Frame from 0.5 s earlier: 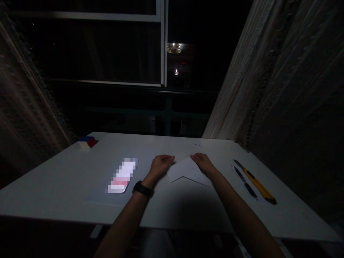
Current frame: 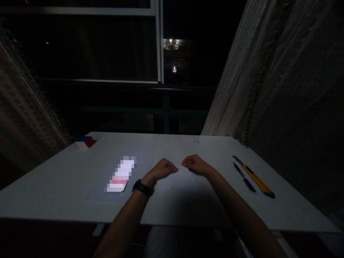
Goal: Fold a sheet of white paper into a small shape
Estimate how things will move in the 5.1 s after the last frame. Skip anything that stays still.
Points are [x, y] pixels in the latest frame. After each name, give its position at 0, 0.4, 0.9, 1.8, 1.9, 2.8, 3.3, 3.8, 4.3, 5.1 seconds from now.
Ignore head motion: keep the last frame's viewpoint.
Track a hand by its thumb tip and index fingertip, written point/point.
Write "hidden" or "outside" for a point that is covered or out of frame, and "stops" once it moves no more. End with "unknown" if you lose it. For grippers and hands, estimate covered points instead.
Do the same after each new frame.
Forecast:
white paper sheet: [180, 179] [181, 176] [179, 171] [180, 179] [180, 178] [190, 170] [188, 169] [185, 173] [183, 167] [186, 168]
right hand: [182, 165]/[183, 167] [186, 163]/[187, 166] [185, 168]/[190, 171] [183, 165]/[185, 167] [184, 164]/[186, 166] [194, 157]/[197, 160] [193, 157]/[197, 161] [189, 160]/[191, 164] [189, 162]/[191, 159] [200, 161]/[200, 160]

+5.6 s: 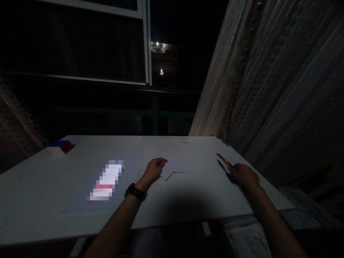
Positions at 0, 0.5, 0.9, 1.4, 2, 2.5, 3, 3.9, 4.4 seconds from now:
white paper sheet: [173, 168] [173, 169] [173, 164] [174, 169] [176, 177] [173, 178] [172, 186] stops
yellow utility knife: [230, 166] [237, 159] [197, 168] [191, 175] [191, 179] [192, 183] stops
left hand: [165, 163]/[168, 162] [169, 166]/[170, 166] [168, 165]/[170, 159] [169, 173]/[169, 166] [174, 174]/[177, 170] [173, 171]/[167, 165] [177, 180]/[182, 170] stops
right hand: [230, 167]/[235, 171] [233, 161]/[236, 165] [202, 173]/[201, 171] [193, 178]/[191, 175] [196, 182]/[193, 180] [198, 185]/[194, 182] [200, 186]/[195, 182] [196, 188]/[193, 179] [194, 187]/[191, 183]

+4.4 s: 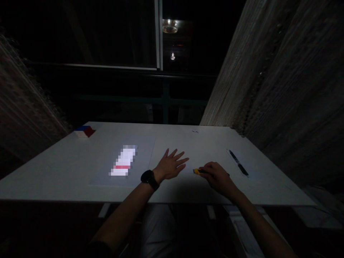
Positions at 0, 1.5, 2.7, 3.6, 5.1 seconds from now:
yellow utility knife: [201, 172] [199, 178] hidden [191, 179] [185, 179]
right hand: [202, 174]/[199, 170] [203, 182]/[200, 176] unknown

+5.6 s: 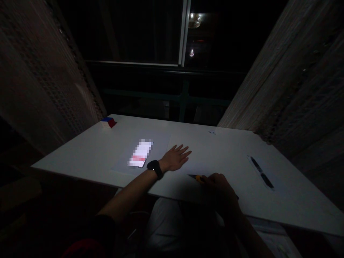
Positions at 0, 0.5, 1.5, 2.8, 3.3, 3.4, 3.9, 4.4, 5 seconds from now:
yellow utility knife: [200, 178] [198, 180] [192, 183] [270, 160] [272, 159] [273, 159] [290, 167] [312, 171] [303, 171]
white paper strip: hidden hidden hidden [204, 174] [201, 153] [196, 159] [246, 159] [278, 166] [275, 173]
right hand: [206, 184]/[202, 177] [204, 185]/[200, 179] [200, 186]/[196, 182] [268, 162]/[272, 165] [271, 162]/[274, 162] [270, 161]/[274, 162] [273, 159]/[275, 159] [286, 167]/[294, 163] [282, 170]/[287, 167]

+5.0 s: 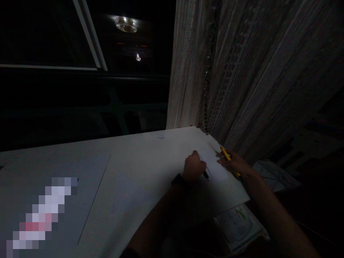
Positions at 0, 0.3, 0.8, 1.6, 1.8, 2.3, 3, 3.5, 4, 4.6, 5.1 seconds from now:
white paper sheet: [130, 195] [130, 195] [130, 195] [130, 195] [130, 195] [130, 195] [127, 203] [129, 189] [126, 186] [142, 174] [142, 171]
yellow utility knife: [228, 157] [221, 156] [213, 156] [203, 157] [205, 157] [212, 167] stops
left hand: [200, 163]/[199, 157] [200, 162]/[200, 160] [203, 161]/[202, 160] [207, 174]/[203, 165] [212, 177]/[203, 164] [173, 181]/[174, 168] [136, 184]/[138, 177] [134, 170]/[133, 176] [130, 169]/[131, 174] [130, 170]/[132, 172] [129, 169]/[131, 171]

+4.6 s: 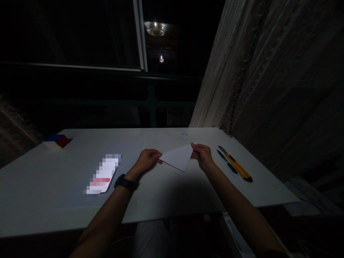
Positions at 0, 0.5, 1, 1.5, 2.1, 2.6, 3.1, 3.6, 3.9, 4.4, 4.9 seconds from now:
white paper sheet: [178, 157] [178, 154] [178, 154] [171, 148] [167, 169] [165, 168] [172, 169] [170, 161] stops
left hand: [162, 154]/[163, 157] [162, 153]/[161, 156] [154, 147]/[154, 146] [168, 149]/[166, 154] [162, 148]/[162, 151] [156, 147]/[156, 149] [161, 150]/[160, 151] [163, 154]/[162, 155] [161, 146]/[165, 154] [165, 152]/[163, 147] [166, 153]/[164, 150]
right hand: [190, 145]/[191, 148] [184, 151]/[183, 153] [184, 151]/[184, 152] [180, 153]/[180, 157] [181, 167]/[182, 169] [181, 166]/[175, 153] [178, 170]/[175, 164] [180, 158]/[180, 163] [179, 156]/[181, 160] [178, 156]/[180, 156] [180, 154]/[181, 154]

